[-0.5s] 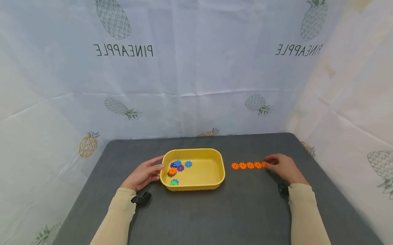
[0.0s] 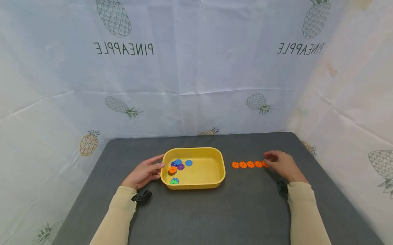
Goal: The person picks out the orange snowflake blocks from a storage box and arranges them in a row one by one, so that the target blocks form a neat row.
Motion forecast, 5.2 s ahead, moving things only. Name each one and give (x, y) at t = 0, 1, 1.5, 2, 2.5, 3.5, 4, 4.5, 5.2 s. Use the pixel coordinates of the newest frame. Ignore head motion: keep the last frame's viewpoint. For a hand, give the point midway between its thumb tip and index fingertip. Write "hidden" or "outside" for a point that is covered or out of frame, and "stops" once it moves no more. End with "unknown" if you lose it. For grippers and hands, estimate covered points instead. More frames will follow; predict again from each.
orange snowflake block: (173, 169) (173, 169) (173, 169) (171, 169) (172, 168) (213, 146) (247, 151) (265, 154) (274, 161)
right hand: (265, 160) (200, 152) (171, 169) (169, 173) (169, 172) (211, 148) (247, 153) (265, 156) (275, 162)

